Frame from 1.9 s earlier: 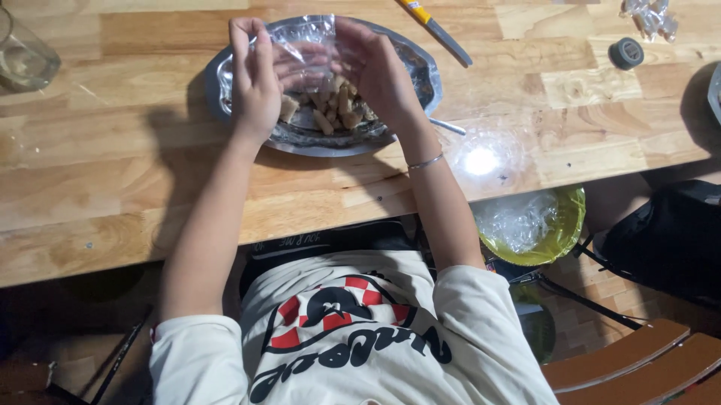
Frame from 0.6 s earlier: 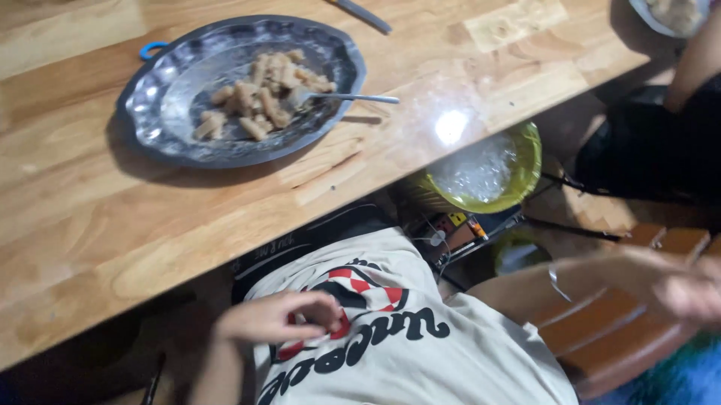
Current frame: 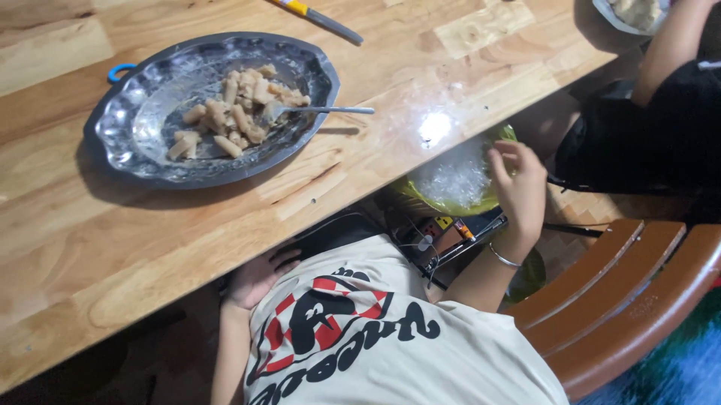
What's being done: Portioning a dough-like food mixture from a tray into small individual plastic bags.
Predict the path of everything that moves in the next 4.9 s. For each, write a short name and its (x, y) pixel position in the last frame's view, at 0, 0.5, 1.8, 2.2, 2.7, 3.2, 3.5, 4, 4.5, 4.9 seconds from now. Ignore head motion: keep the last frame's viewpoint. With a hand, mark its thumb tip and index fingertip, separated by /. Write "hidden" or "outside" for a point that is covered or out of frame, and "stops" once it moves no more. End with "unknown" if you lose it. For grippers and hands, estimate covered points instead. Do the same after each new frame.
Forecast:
oval metal tray: (212, 110) (212, 110) (226, 149) (223, 150) (228, 149) (238, 148) (231, 150) (224, 152) (224, 151) (229, 149)
metal spoon: (315, 109) (284, 114) (225, 124) (236, 126) (248, 134) (245, 154) (195, 139) (212, 134) (193, 131) (233, 120)
pile of dough-like food pieces: (238, 110) (238, 110) (254, 152) (257, 150) (260, 149) (260, 151) (255, 153) (256, 153) (253, 153) (260, 147)
left hand: (267, 254)/(286, 240) (85, 172)/(54, 155) (119, 158)/(114, 148) (114, 158)/(115, 146) (114, 159)/(115, 147) (126, 161)/(117, 144) (124, 158)/(116, 142) (116, 159)/(121, 147) (118, 158)/(125, 150) (121, 157)/(120, 143)
right hand: (486, 151)/(492, 141) (331, 122)/(328, 105) (281, 120)/(288, 132) (265, 93)/(276, 124) (286, 88)/(283, 132) (306, 158)/(288, 157) (251, 124)/(245, 120) (262, 117)/(240, 97) (248, 103)/(232, 83) (281, 99)/(266, 88)

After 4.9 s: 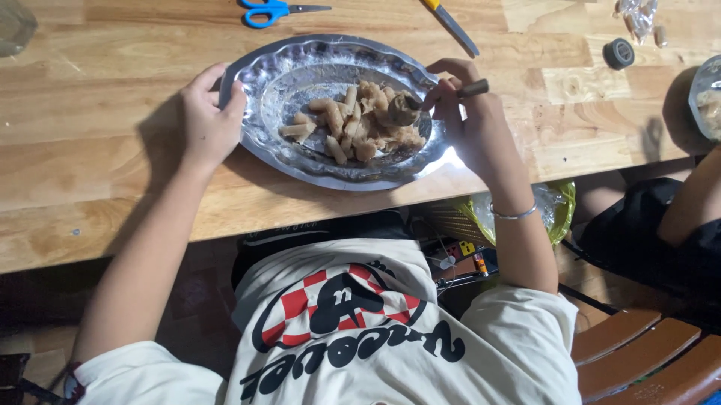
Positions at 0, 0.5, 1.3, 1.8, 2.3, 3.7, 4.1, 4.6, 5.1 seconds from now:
metal spoon: (437, 99) (420, 100) (409, 123) (421, 114) (428, 111) (390, 92) (400, 85) (403, 97) (406, 108)
pile of dough-like food pieces: (363, 121) (361, 124) (360, 120) (368, 127) (363, 128) (359, 122) (361, 124) (356, 136) (356, 131)
right hand: (439, 89)/(428, 73) (421, 95)/(411, 80) (416, 136)/(401, 129) (427, 125)/(410, 115) (436, 122)/(422, 112) (404, 45)/(397, 31) (417, 33)/(407, 17) (325, 56)/(305, 42) (358, 65)/(341, 46)

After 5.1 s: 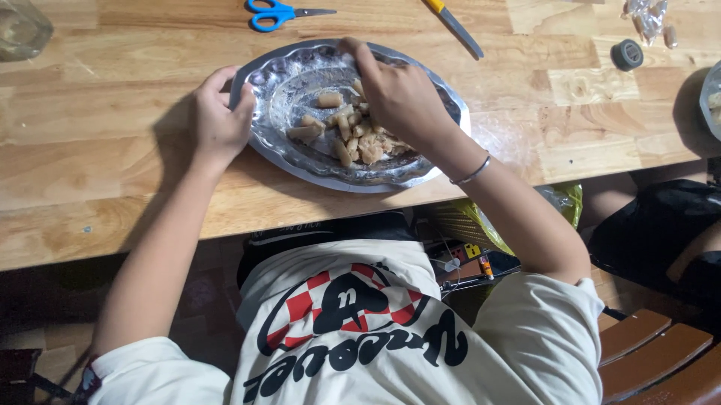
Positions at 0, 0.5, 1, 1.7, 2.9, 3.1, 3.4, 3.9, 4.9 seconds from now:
metal spoon: (411, 110) (413, 121) (404, 118) (408, 103) hidden hidden hidden (419, 111) (426, 112)
pile of dough-like food pieces: (360, 133) (369, 128) (361, 129) (371, 126) (361, 128) (351, 129) (359, 124) (372, 123) (372, 123)
left hand: (248, 85)/(252, 77) (245, 83)/(248, 73) (246, 83)/(248, 73) (250, 84)/(258, 74) (250, 84)/(259, 76) (252, 86)/(260, 77) (252, 85)/(257, 69) (253, 87)/(250, 63) (251, 84)/(257, 75)
right hand: (363, 68)/(346, 49) (422, 91)/(415, 75) (391, 95)/(387, 70) (414, 68)/(406, 44) (387, 87)/(366, 71) (369, 88)/(351, 82) (364, 97)/(358, 96) (428, 60)/(415, 60) (432, 71)/(424, 80)

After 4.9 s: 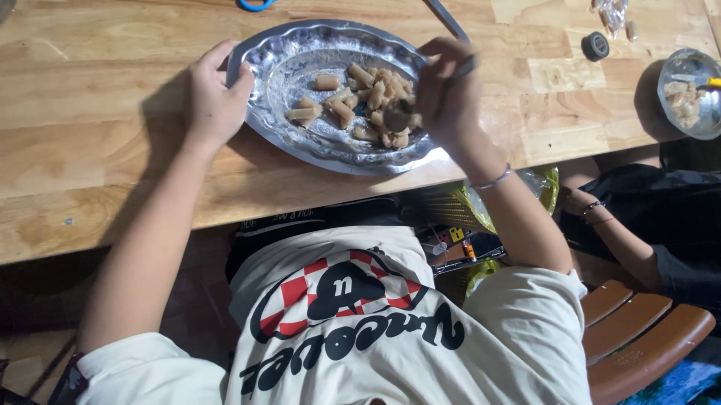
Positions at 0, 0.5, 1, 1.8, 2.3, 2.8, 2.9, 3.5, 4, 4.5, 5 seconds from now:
oval metal tray: (342, 97) (343, 97) (340, 97) (340, 103) (354, 119) stops
metal spoon: (428, 93) (431, 95) (441, 98) (430, 112) (356, 187) (391, 190) (390, 180) (387, 153) (389, 119) (380, 95) (366, 96)
left hand: (247, 65)/(252, 55) (246, 67)/(253, 54) (246, 64)/(255, 58) (242, 62)/(230, 51) (287, 180)/(248, 141) (319, 203)/(285, 172) (319, 201)/(285, 168) (308, 200)/(276, 167) (305, 201)/(275, 167) (310, 199)/(275, 163) (308, 196)/(272, 162)
right hand: (434, 53)/(427, 61) (441, 47)/(431, 41) (466, 63)/(445, 64) (455, 63)/(446, 54) (362, 201)/(343, 188) (403, 219)/(387, 197) (399, 209)/(383, 189) (400, 179)/(384, 164) (404, 141)/(388, 127) (387, 99)/(373, 94) (369, 99)/(355, 97)

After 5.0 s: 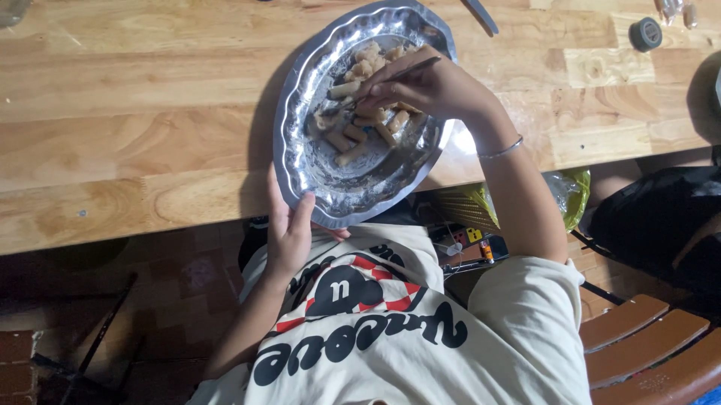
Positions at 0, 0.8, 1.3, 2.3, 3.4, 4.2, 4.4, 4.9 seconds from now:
metal spoon: (372, 92) (372, 91) (390, 74) (362, 103) (353, 115) (427, 93) (419, 105) (463, 43)
pile of dough-like food pieces: (372, 92) (376, 91) (374, 94) (370, 88) (370, 92) (378, 92) (381, 91) (388, 89)
right hand: (375, 96)/(360, 93) (378, 92)/(362, 88) (393, 79)/(378, 76) (365, 103)/(350, 100) (361, 112)/(349, 112) (413, 99)/(405, 90) (404, 118)/(394, 110) (459, 49)/(453, 34)

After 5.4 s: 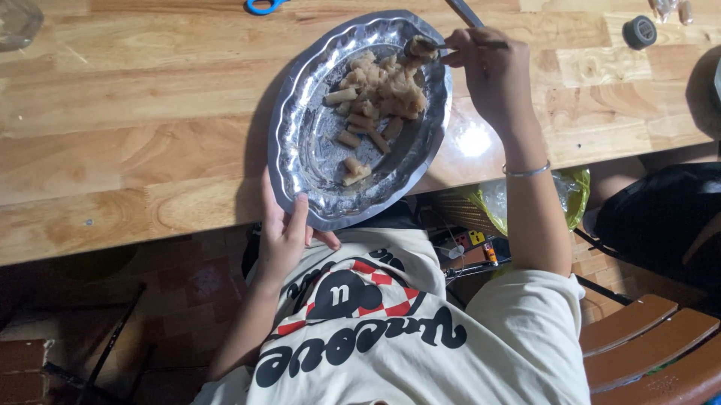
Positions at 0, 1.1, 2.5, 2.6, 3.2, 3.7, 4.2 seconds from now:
oval metal tray: (359, 119) (361, 119) (357, 118) (359, 118) (359, 122) (355, 119) (375, 136)
metal spoon: (453, 46) (437, 64) (386, 171) (405, 148) (434, 52) (402, 50) (407, 144)
pile of dough-like food pieces: (380, 96) (379, 97) (365, 109) (367, 112) (368, 113) (363, 112) (376, 151)
right hand: (458, 35)/(448, 42) (446, 63)/(436, 67) (386, 186)/(380, 172) (415, 164)/(404, 158) (442, 40)/(428, 42) (404, 44)/(391, 52) (413, 163)/(403, 160)

